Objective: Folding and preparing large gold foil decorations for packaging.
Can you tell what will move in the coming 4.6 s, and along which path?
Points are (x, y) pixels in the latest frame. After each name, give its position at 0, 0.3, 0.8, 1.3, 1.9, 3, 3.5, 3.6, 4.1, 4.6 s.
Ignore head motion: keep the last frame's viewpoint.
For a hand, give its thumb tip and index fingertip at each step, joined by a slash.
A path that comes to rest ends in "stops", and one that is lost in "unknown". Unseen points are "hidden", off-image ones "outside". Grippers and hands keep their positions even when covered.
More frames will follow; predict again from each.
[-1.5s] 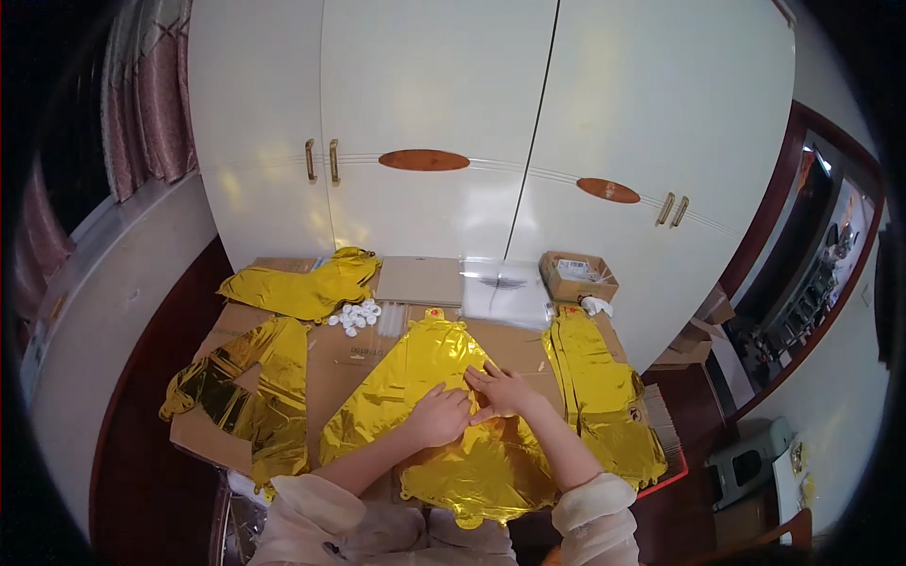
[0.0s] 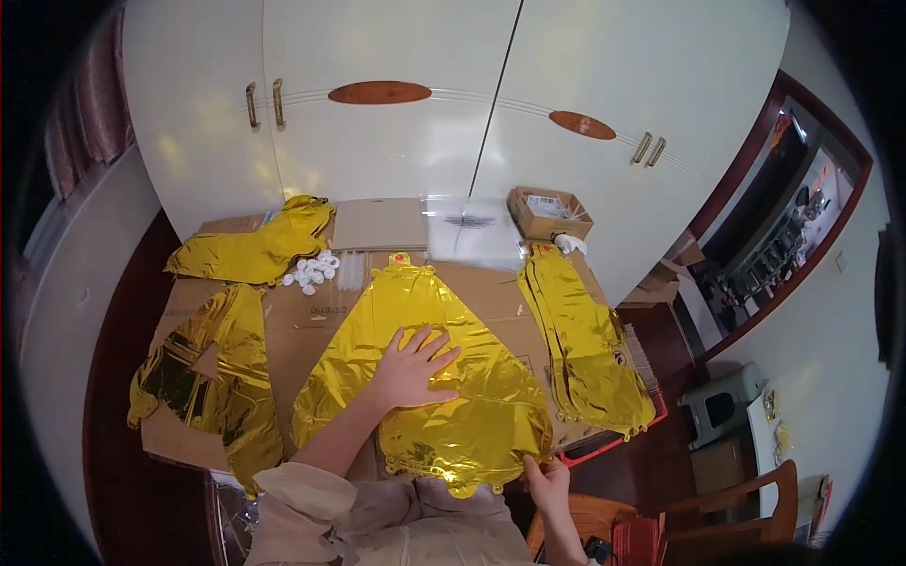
right hand: (527, 457)/(523, 463) (536, 456)/(539, 440) (421, 473)/(414, 448) (409, 474)/(400, 451) (405, 479)/(396, 455) (467, 459)/(464, 403) (472, 476)/(467, 406) (486, 473)/(498, 418) (489, 478)/(496, 467) (453, 493)/(452, 480)

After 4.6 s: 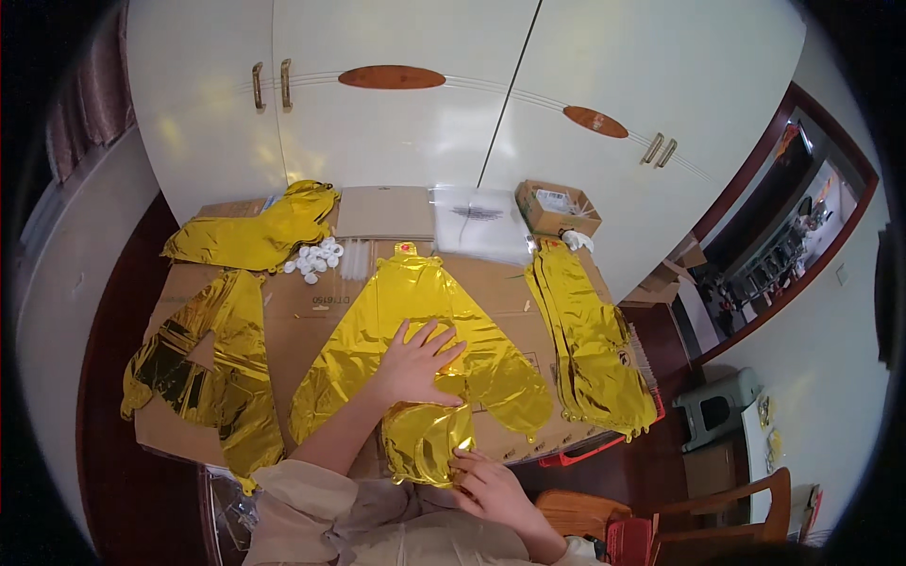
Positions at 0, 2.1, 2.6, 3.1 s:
right hand: (456, 491)/(455, 478) (484, 468)/(468, 448) (482, 477)/(474, 472) (472, 429)/(468, 409)

